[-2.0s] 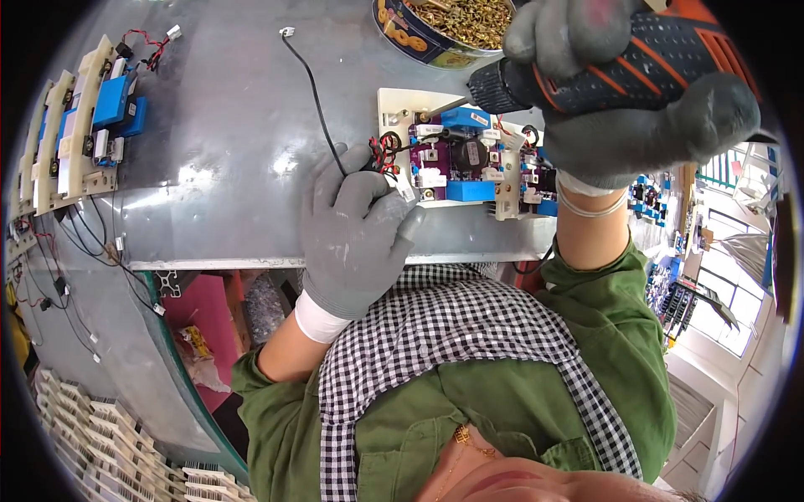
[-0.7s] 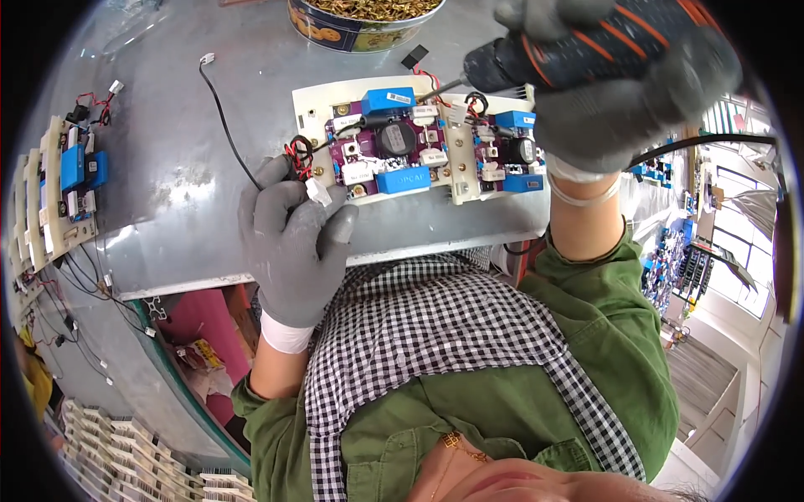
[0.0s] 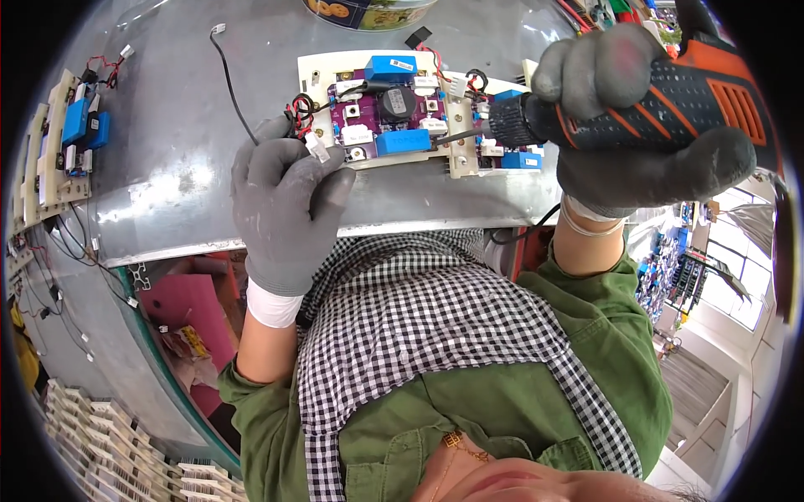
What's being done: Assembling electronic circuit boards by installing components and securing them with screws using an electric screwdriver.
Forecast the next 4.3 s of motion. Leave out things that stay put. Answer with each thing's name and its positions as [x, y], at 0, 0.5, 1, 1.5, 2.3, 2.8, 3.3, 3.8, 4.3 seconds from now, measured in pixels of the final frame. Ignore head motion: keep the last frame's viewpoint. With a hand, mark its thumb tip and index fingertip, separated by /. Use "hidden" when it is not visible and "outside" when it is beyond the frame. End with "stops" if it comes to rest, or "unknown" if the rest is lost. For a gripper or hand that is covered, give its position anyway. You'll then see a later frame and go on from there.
orange and black electric screwdriver: [634, 110] [628, 110] [619, 51] [628, 66] [668, 98] [629, 56] [659, 63] [696, 80] [692, 118]
purple circuit board on cream base: [377, 108] [370, 112] [339, 107] [63, 172] [80, 173] stops
small brass screw: hidden hidden hidden hidden hidden hidden [335, 75] [346, 93] [516, 118]
left hand: [341, 172]/[334, 151] [342, 169]/[332, 144] [342, 144]/[351, 68] [117, 156]/[98, 138] [371, 85]/[379, 11] outside [327, 84]/[302, 37] [336, 103]/[313, 47] [384, 134]/[389, 88]
right hand: [751, 199]/[634, 91] [714, 169]/[600, 74] [690, 53]/outside [667, 64]/[629, 17] [710, 71]/[672, 53] unknown

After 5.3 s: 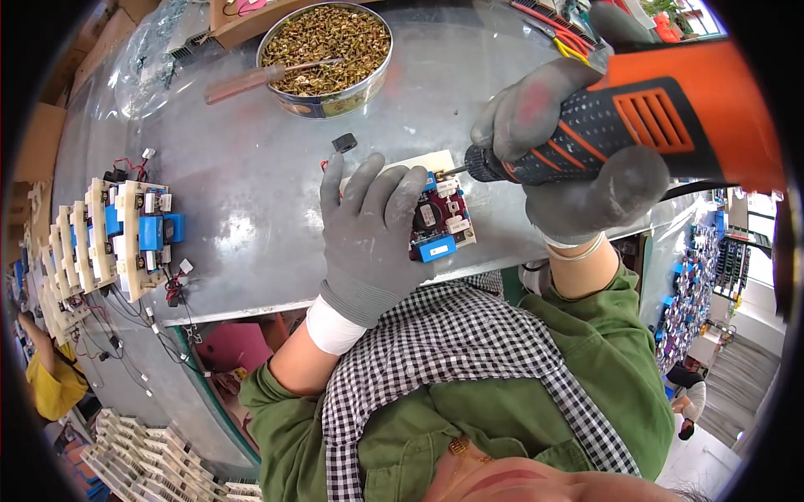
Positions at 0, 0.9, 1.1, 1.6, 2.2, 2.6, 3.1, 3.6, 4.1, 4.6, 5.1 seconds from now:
orange and black electric screwdriver: [603, 129] [620, 82] [653, 86] [632, 96] [575, 97] [541, 110] [562, 85] [597, 101] [644, 113] [623, 136] [644, 184]
small brass screw: hidden hidden [355, 159] [356, 200] [354, 231] [365, 210] hidden hidden hidden hidden hidden
small brass screw: hidden hidden hidden hidden hidden hidden hidden hidden hidden [359, 210] [464, 265]
left hand: [446, 249]/[422, 169] [316, 48]/[320, 2] [356, 164]/[338, 93] [365, 205]/[335, 144] [411, 234]/[357, 141] [420, 255]/[365, 170] [362, 157]/[339, 96] [326, 35]/[328, 22] [341, 158]/[348, 141] [363, 219]/[342, 176] [443, 237]/[420, 181]

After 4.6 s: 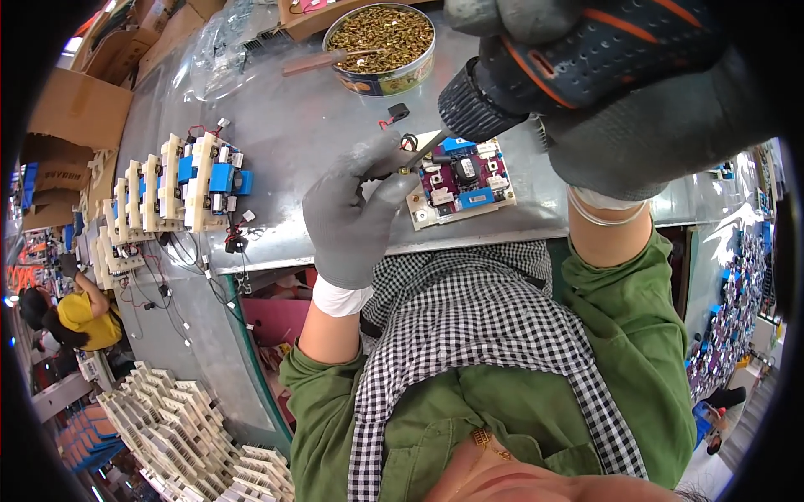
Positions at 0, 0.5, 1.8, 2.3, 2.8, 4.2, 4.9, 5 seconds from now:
orange and black electric screwdriver: [590, 50] [640, 106] [590, 125] [603, 45] [582, 21] [607, 41] [600, 77] [584, 76]
purple circuit board on cream base: [460, 176] [460, 176] [456, 166] [454, 155] stops
brown-handled manual screwdriver: [320, 60] [320, 60] [320, 60] [320, 60] [320, 60] [299, 38] [394, 164] [398, 167]
small brass screw: [404, 171] [479, 191] [499, 192] hidden hidden hidden hidden hidden
left hand: [407, 179]/[390, 141] [483, 204]/[457, 144] [468, 205]/[473, 172] [373, 57]/[378, 50] [392, 55]/[378, 23] [301, 25]/[278, 15] [414, 170]/[395, 111] [418, 172]/[399, 109]

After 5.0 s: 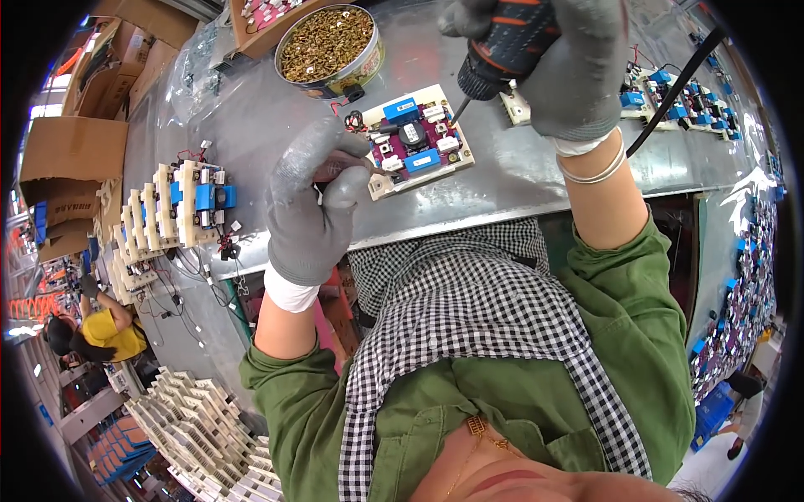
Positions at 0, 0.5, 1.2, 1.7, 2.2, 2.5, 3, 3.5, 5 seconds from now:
orange and black electric screwdriver: [515, 28] [482, 49] [516, 16] outside hidden hidden hidden hidden [419, 66]
brown-handled manual screwdriver: [334, 168] [364, 117] [235, 70] [268, 40] stops
black wire with white connector: hidden hidden hidden hidden hidden hidden outside outside [315, 177]
left hand: [359, 169]/[326, 112] [388, 125]/[365, 67] [269, 51]/[222, 34] outside outside outside outside outside [354, 195]/[355, 191]

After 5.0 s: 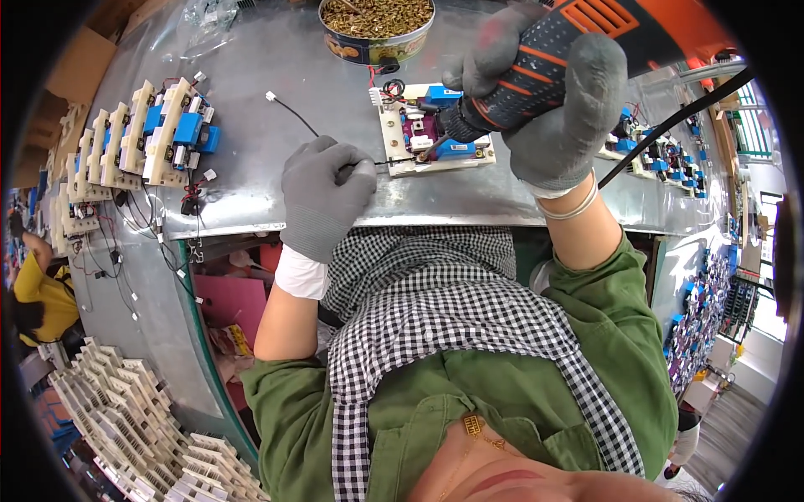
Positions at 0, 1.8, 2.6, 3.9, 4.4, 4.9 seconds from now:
orange and black electric screwdriver: [546, 65] outside [602, 35] [638, 88] [635, 92] [622, 74]
purple circuit board on cream base: [436, 128] [444, 126] [466, 120] [458, 117] [447, 113] [454, 122]
black wire with white connector: [322, 138] [320, 114] [330, 107] stops
left hand: [360, 166]/[358, 164] [442, 165]/[399, 126] [447, 166]/[405, 124] [443, 158]/[400, 118] [440, 159]/[402, 119] [439, 152]/[402, 116]
right hand: [623, 157]/[526, 100] outside [680, 90]/[623, 18] [717, 107]/[612, 15] [742, 195]/outside [681, 81]/[602, 28]

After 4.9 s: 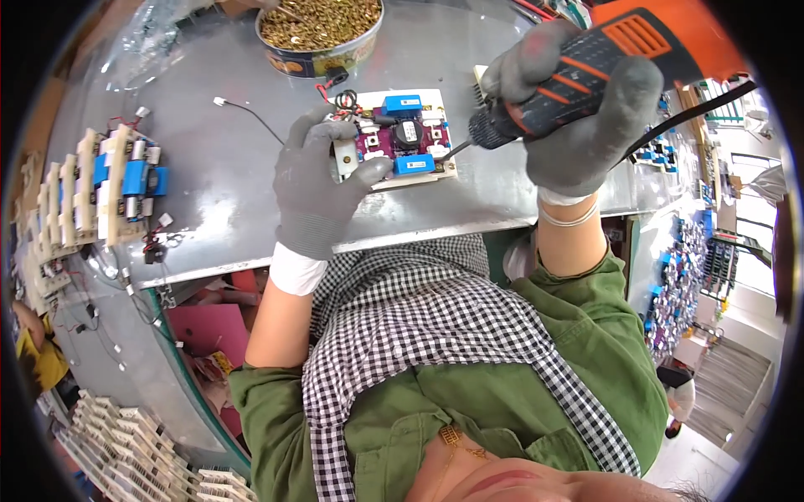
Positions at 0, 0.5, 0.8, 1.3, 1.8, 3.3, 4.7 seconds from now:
orange and black electric screwdriver: [584, 75] [583, 91] [567, 86] [580, 79] [649, 102] [598, 59] [601, 62]
purple circuit board on cream base: [396, 138] [385, 168] [380, 182] [126, 213] [106, 182] stops
black wire with white connector: [266, 125] [256, 163] [254, 187] hidden hidden hidden hidden
left hand: [388, 162]/[347, 127] [408, 195]/[404, 101] [402, 202]/[406, 127] [189, 193]/[172, 171] [286, 124]/[252, 59] [277, 49]/[280, 35] [346, 171]/[329, 107]
right hand: [658, 86]/[562, 20] [632, 78]/[579, 47] [610, 67]/[568, 42] [602, 64]/[562, 42] [666, 91]/[627, 67] [624, 4]/outside unknown

